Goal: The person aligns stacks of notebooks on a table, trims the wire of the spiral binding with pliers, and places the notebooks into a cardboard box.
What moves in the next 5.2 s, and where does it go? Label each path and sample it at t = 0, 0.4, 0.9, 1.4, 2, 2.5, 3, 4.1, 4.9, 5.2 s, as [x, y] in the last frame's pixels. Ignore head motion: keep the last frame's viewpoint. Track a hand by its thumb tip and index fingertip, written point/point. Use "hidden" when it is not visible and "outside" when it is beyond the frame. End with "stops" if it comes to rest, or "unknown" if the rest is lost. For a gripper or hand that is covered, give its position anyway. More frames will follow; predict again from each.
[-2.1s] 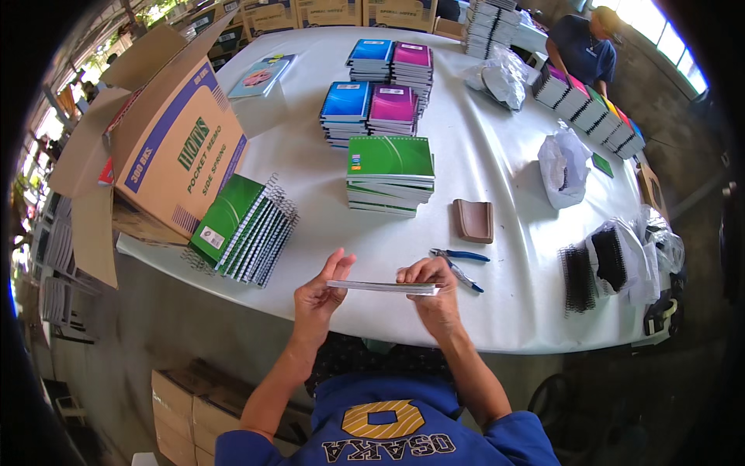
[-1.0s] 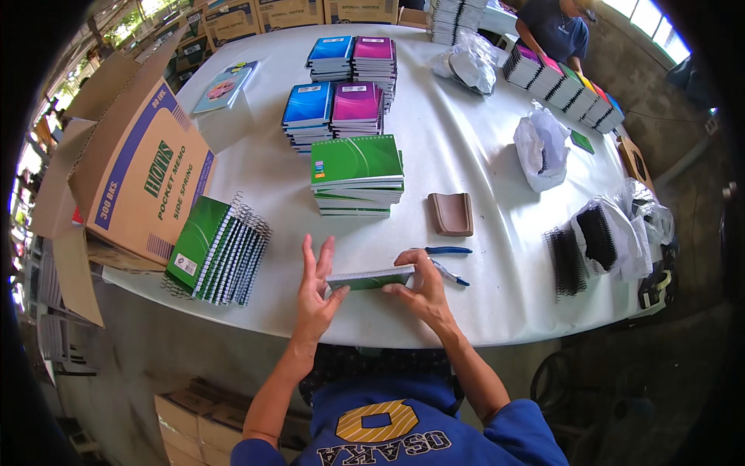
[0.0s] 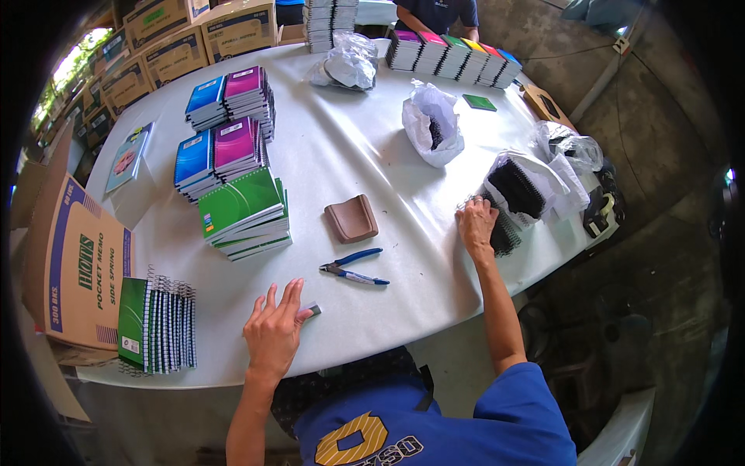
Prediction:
green notebook: [293, 318] [288, 320] [290, 317] [279, 321] [304, 318] [296, 311] [296, 297] [295, 300] [262, 297] [260, 297]
black spiral wire coil: hidden hidden [326, 299] [357, 289] [332, 306] [310, 301] [295, 295] [288, 299] [268, 298] [266, 298]
blue-handled pliers: [349, 268] [349, 268] [349, 268] [349, 268] [349, 268] [349, 268] [349, 268] [349, 268] [318, 308] [280, 341]
curved brown pad: [350, 219] [350, 219] [350, 219] [350, 219] [316, 299] [305, 286] [294, 277] [276, 294] [342, 229] [342, 229]
left hand: [307, 313]/[299, 280] [307, 316]/[295, 282] [306, 315]/[300, 279] [317, 313]/[310, 281] [304, 328]/[280, 278] [300, 317]/[278, 266] [294, 303]/[278, 257] [286, 308]/[245, 264] [271, 322]/[253, 304] [271, 320]/[253, 303]
right hand: [463, 208]/[468, 203] [368, 266]/[359, 257] [332, 299]/[325, 294] [326, 302]/[321, 292] [335, 300]/[320, 289] [324, 296]/[309, 282] [328, 265]/[300, 269] [300, 283]/[288, 282] [328, 318]/[311, 298] [297, 348]/[278, 329]

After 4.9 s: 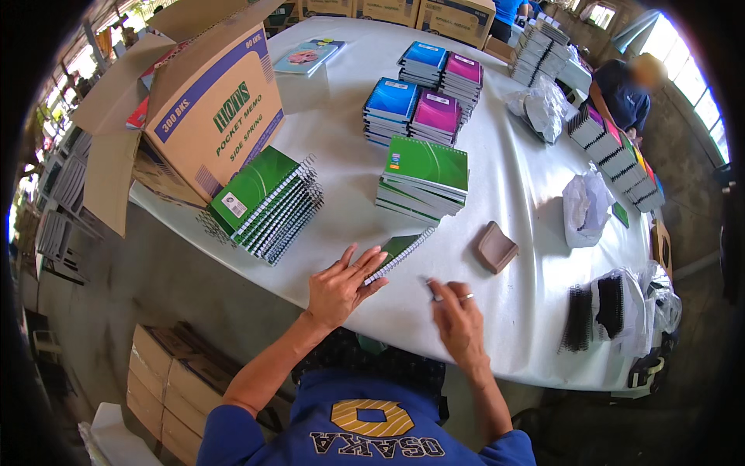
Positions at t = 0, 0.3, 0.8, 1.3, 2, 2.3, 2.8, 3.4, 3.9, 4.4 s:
green notebook: [393, 253] [396, 252] [393, 252] [299, 225] [254, 184] [256, 186] [254, 187] [250, 198] [251, 198] [273, 217]
black spiral wire coil: [398, 257] [400, 257] [398, 255] [303, 223] hidden hidden hidden hidden hidden hidden
blue-handled pliers: [438, 295] [401, 300] [407, 308] [456, 275] stops
stack of green spiral-bound notebooks: [264, 206] [264, 206] [264, 206] [264, 206] [264, 206] [264, 206] [263, 204] [256, 210] [264, 210] [288, 233]
left hand: [384, 278]/[382, 254] [389, 277]/[386, 253] [386, 274]/[387, 250] [301, 253]/[296, 188] [259, 162]/[270, 148] [262, 160]/[270, 151] [208, 204]/[192, 169] [232, 149]/[244, 158] [245, 153]/[263, 184] [271, 180]/[274, 217]
right hand: [432, 308]/[434, 283] [398, 315]/[399, 289] [409, 308]/[396, 295] [358, 217]/[341, 201] [265, 242]/[242, 215] [272, 235]/[261, 194] [288, 144]/[295, 135] [256, 257]/[274, 244] [281, 268]/[292, 260] [314, 290]/[309, 283]

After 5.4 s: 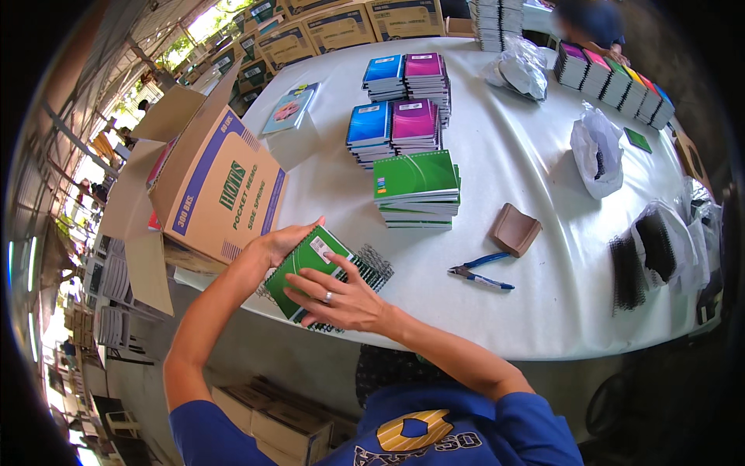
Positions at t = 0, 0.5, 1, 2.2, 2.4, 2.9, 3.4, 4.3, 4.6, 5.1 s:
green notebook: [309, 271] [334, 270] stops
blue-handled pliers: [477, 271] [477, 271] [477, 271] [379, 300] [366, 301] [365, 289] [367, 291] [368, 297] [375, 307] [377, 310]
left hand: [321, 216]/[333, 249] [356, 184]/[358, 177] [376, 261]/[339, 251] [376, 259]/[400, 234] [366, 255]/[394, 230] [365, 256]/[391, 227] [364, 256]/[395, 230] [370, 263]/[408, 236] [368, 265]/[404, 239] [374, 267]/[406, 246]
right hand: [302, 322]/[289, 293] [488, 422]/outside [480, 359]/[432, 351] [393, 273]/[366, 314] [382, 266]/[351, 313] [381, 268]/[361, 315] [381, 272]/[367, 317] [389, 276]/[365, 319] stops

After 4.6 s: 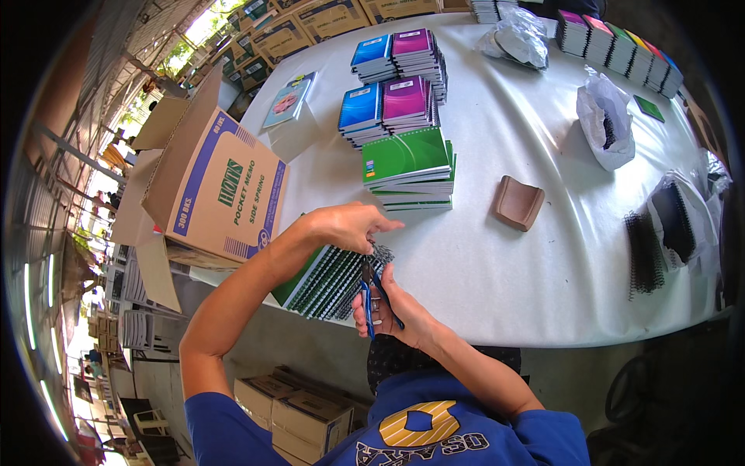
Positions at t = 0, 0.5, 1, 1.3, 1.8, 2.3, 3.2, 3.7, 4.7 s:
blue-handled pliers: [372, 294] [376, 297] [378, 302] [381, 296] [379, 287] [381, 301] [382, 296] [387, 295] [393, 292]
left hand: [366, 251]/[403, 222] [372, 252]/[406, 228] [371, 253]/[403, 232] [371, 253]/[403, 232] [378, 257]/[403, 233] [373, 253]/[405, 234] [373, 250]/[403, 229] [375, 252]/[404, 232] [383, 260]/[387, 249]
right hand: [389, 262]/[362, 305] [389, 266]/[365, 309] [393, 272]/[366, 315] [397, 266]/[368, 307] [392, 265]/[375, 308] [394, 271]/[368, 313] [393, 266]/[369, 308] [398, 264]/[375, 305] [403, 266]/[384, 306]

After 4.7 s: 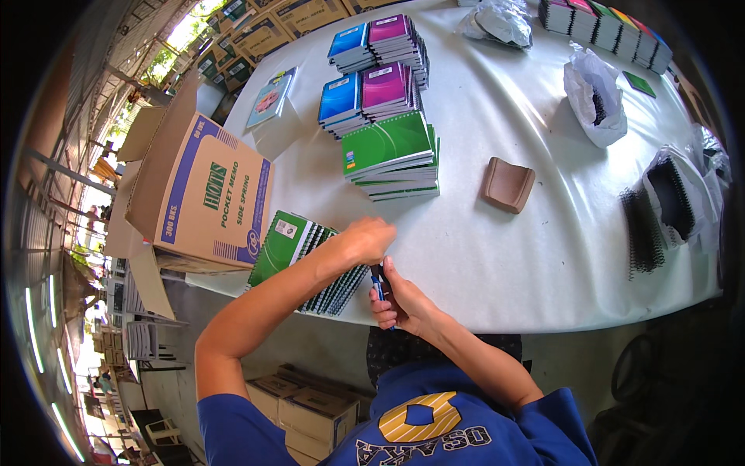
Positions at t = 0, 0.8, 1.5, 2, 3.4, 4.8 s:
blue-handled pliers: [380, 287] [377, 284] [379, 282] [384, 293] [494, 241] [494, 241]
left hand: [371, 253]/[375, 242] [371, 248]/[372, 240] [370, 249]/[373, 239] [370, 250]/[375, 239] [316, 260]/[303, 211] [342, 316]/[305, 310]
right hand: [391, 258]/[375, 301] [383, 254]/[370, 297] [384, 249]/[372, 289] [390, 258]/[371, 299] [383, 272]/[382, 249] [582, 68]/[590, 70]

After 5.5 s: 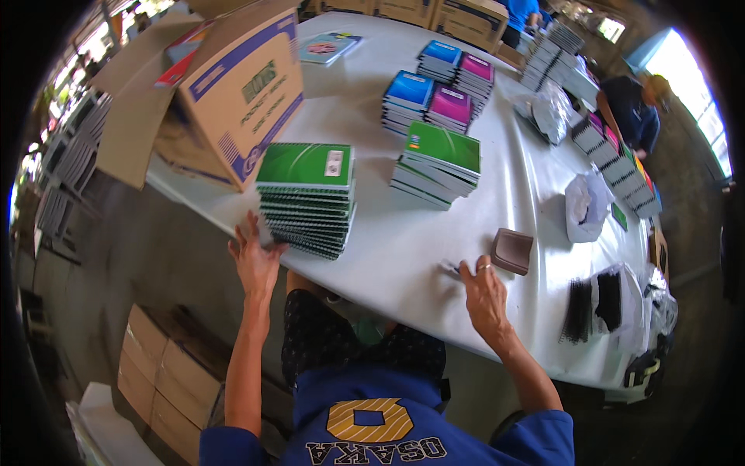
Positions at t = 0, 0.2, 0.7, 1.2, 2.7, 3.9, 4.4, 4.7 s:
blue-handled pliers: [459, 274] [455, 279] [345, 261] [329, 261] [343, 251] hidden hidden [326, 243]
left hand: [286, 248]/[250, 215] [302, 253]/[251, 213] [326, 252]/[265, 220] [326, 254]/[266, 220] [353, 141]/[351, 131] stops
right hand: [463, 291]/[468, 267] [465, 293]/[459, 267] [377, 263]/[358, 243] [364, 262]/[361, 253] [384, 256]/[375, 247] [366, 243]/[348, 235] [371, 255]/[374, 249] [372, 229]/[355, 223]

